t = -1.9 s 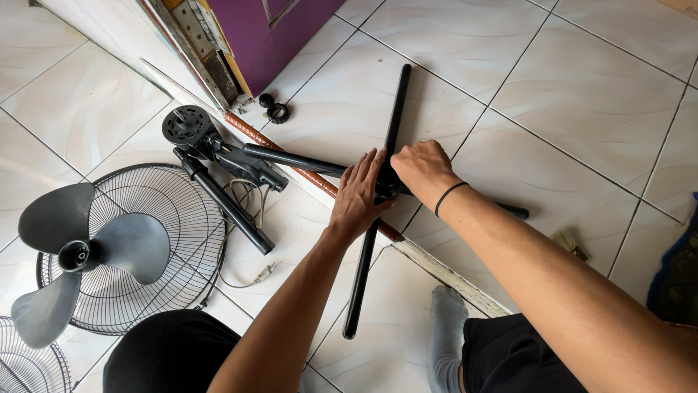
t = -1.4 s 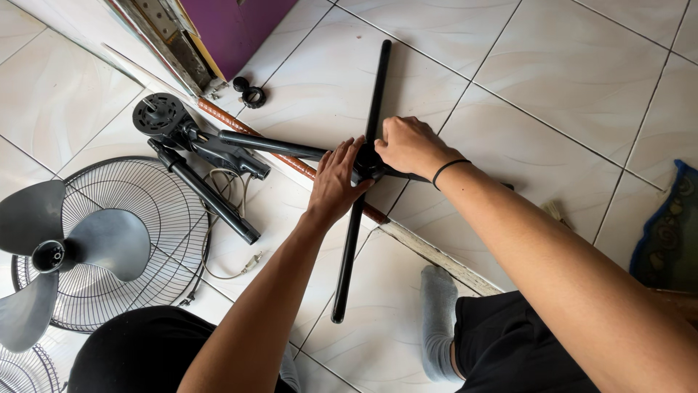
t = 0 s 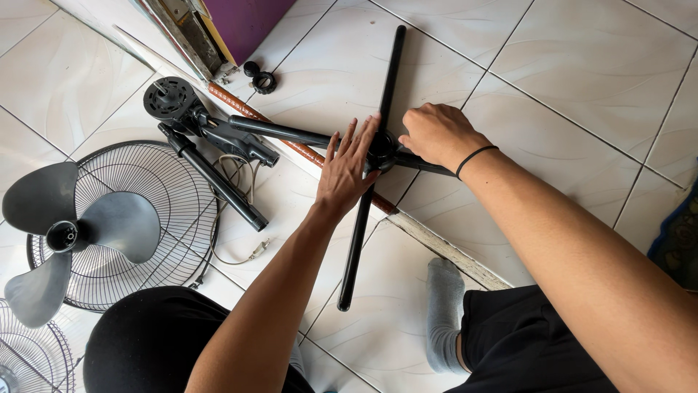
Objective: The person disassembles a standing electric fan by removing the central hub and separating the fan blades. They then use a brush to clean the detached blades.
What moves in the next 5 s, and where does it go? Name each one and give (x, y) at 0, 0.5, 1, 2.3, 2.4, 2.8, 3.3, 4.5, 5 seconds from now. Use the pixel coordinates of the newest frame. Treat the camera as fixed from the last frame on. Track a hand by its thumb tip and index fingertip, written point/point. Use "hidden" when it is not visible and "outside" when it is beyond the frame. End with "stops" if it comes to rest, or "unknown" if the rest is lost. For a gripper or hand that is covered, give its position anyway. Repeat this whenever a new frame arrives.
black plastic base hub: (381, 150) (381, 150) (381, 150) (381, 150) (381, 150) (381, 150) (381, 150) (384, 143) (390, 136)
black-handled screwdriver: hidden hidden hidden (435, 164) (431, 172) (458, 196) (460, 197) (471, 268) (471, 268)
left hand: (381, 178)/(375, 122) (381, 175)/(366, 118) (380, 174)/(374, 124) (384, 174)/(372, 121) (383, 176)/(371, 122) (383, 177)/(374, 124) (384, 176)/(374, 121) (386, 169)/(365, 124) (391, 166)/(369, 113)
right hand: (401, 141)/(420, 139) (397, 134)/(421, 133) (400, 139)/(416, 133) (426, 154)/(434, 147) (425, 162)/(437, 159) (443, 183)/(455, 180) (444, 183)/(465, 175) (387, 168)/(395, 121) (388, 166)/(403, 113)

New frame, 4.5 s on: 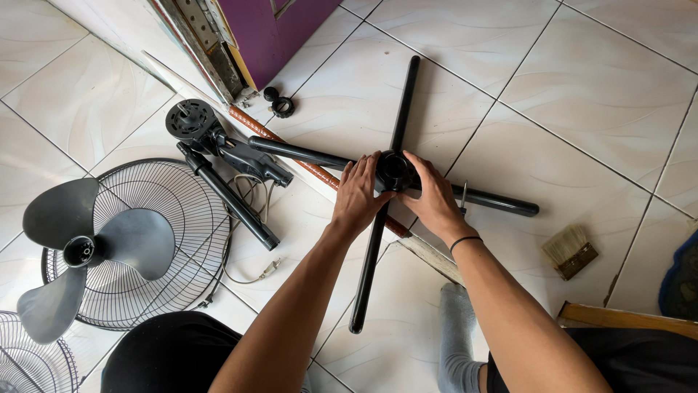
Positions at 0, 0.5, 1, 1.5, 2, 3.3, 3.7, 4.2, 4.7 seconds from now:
black plastic base hub: (394, 170) (401, 164) (404, 148) (413, 103) (446, 113) (385, 118) (376, 119) (372, 119) (369, 120)
left hand: (395, 195)/(376, 151) (401, 193)/(381, 142) (403, 182)/(384, 125) (411, 151)/(389, 70) (434, 167)/(437, 75) (354, 107)/(388, 101) (347, 123)/(385, 105) (337, 120)/(377, 99) (338, 118)/(371, 108)
right hand: (397, 195)/(406, 150) (398, 193)/(414, 143) (410, 182)/(421, 125) (442, 110)/(453, 64) (499, 61)/(453, 92) (383, 126)/(400, 89) (351, 157)/(387, 73) (354, 160)/(368, 104) (366, 155)/(373, 139)

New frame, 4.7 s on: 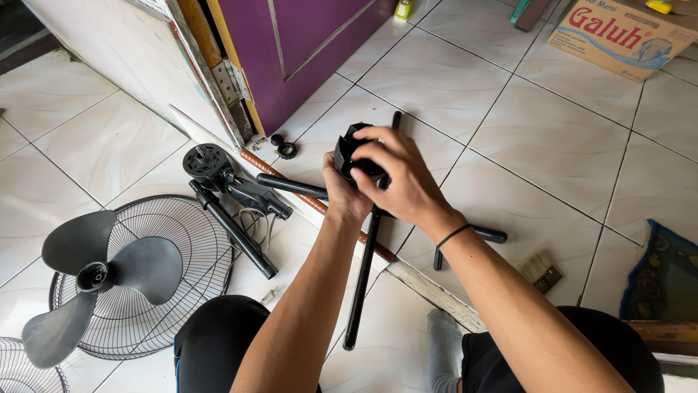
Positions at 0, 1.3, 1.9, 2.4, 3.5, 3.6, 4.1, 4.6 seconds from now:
black plastic base hub: (359, 153) (362, 160) (365, 151) (379, 136) (381, 156) (380, 158) (355, 159) (343, 161)
small metal screws: hidden hidden hidden (358, 169) (329, 180) (325, 183) (304, 198) (290, 199)
left hand: (335, 153)/(360, 145) (341, 155)/(357, 151) (340, 155)/(364, 145) (352, 164)/(363, 161) (317, 171)/(340, 149) (311, 173)/(336, 152) (290, 182)/(318, 167) (276, 186)/(302, 170)
right hand: (357, 172)/(361, 161) (362, 198)/(363, 125) (360, 189)/(369, 115) (368, 173)/(392, 97) (368, 177)/(395, 123) (366, 182)/(388, 127) (349, 180)/(362, 134) (339, 179)/(350, 140)

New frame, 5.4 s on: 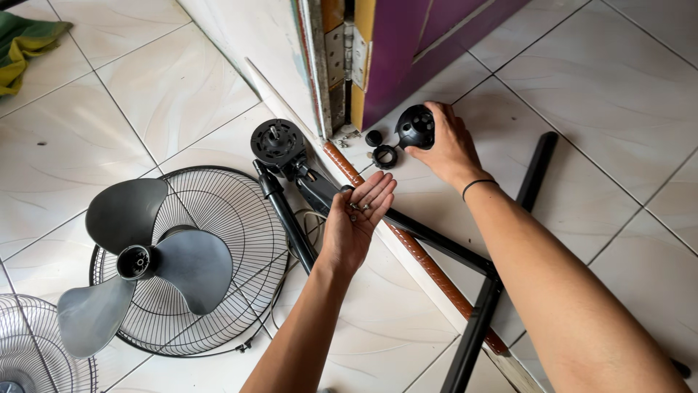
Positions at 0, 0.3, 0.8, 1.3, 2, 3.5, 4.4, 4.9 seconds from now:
small metal screws: (359, 209) (354, 200) (361, 198) (347, 202) (350, 186) (356, 188) (351, 184) (377, 159)
left hand: (348, 192)/(384, 174) (347, 185)/(381, 167) (349, 187)/(378, 167) (338, 185)/(368, 162) (332, 167)/(371, 159) (342, 166)/(376, 151) (324, 156)/(365, 139) (309, 158)/(344, 137)
right hand: (409, 151)/(428, 102) (401, 139)/(421, 91) (373, 206)/(367, 191) (392, 162)/(396, 160) (358, 184)/(354, 177) (358, 186)/(363, 179) (365, 174)/(367, 168) (384, 161)/(384, 156)

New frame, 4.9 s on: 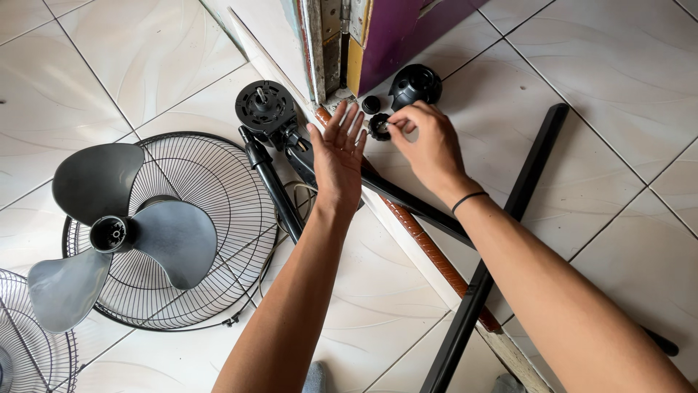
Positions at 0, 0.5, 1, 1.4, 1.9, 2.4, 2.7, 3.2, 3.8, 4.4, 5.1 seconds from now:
black-handled screwdriver: hidden hidden (541, 323) (541, 323) (546, 314) (565, 312) (584, 344) (592, 363) (630, 352) (641, 357) (641, 357)
black base leg bar: (487, 265) (487, 265) (487, 265) (487, 265) (482, 270) (473, 254) (464, 247) (461, 246) (459, 247) (461, 249) (467, 255)
left hand: (306, 125)/(345, 102) (310, 122)/(350, 98) (407, 137)/(436, 129) (530, 229)/(536, 226) (521, 253)/(521, 252) (515, 257)/(493, 254) (489, 282)/(460, 239) (479, 286)/(456, 248) (479, 286)/(457, 249) (479, 291)/(455, 249) (479, 304)/(454, 286)
right hand: (389, 130)/(390, 124) (410, 123)/(411, 109) (483, 158)/(485, 146) (587, 273)/(604, 274) (565, 327)/(579, 334) (589, 336)/(587, 337) (582, 329)/(604, 325) (578, 343)/(595, 357) (636, 336)/(641, 346) (540, 279)/(556, 297) (475, 275)/(490, 295)

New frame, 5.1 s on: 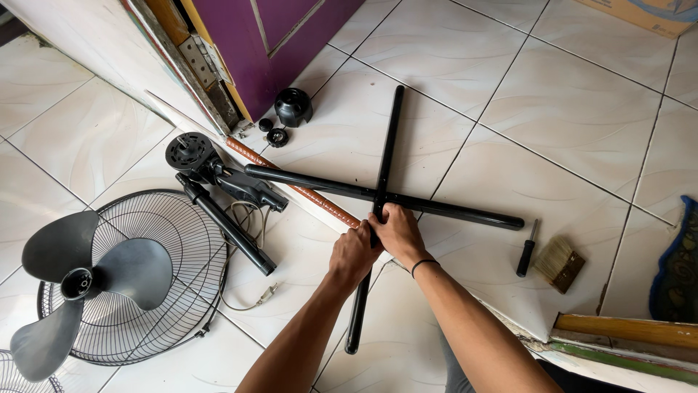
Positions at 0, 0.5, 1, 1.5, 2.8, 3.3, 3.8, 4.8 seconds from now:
black base leg bar: (377, 213) (383, 199) (419, 150) (444, 140) (400, 174) (398, 177) (397, 177) (394, 156)
black base leg bar: (385, 198) (385, 198) (385, 198) (385, 198) (383, 185) (387, 187) (399, 182) (398, 159)
left hand: (385, 241)/(366, 235) (388, 236)/(369, 211) (422, 209)/(396, 189) (384, 145)/(379, 110) (361, 205)/(366, 163) (357, 197)/(361, 177) (358, 192)/(362, 162) (362, 177)/(357, 156)
right hand: (368, 216)/(385, 228) (366, 198)/(389, 208) (410, 163)/(423, 165) (457, 157)/(464, 151) (405, 187)/(412, 168) (415, 205)/(419, 194) (429, 198)/(437, 187) (433, 168)/(430, 145)

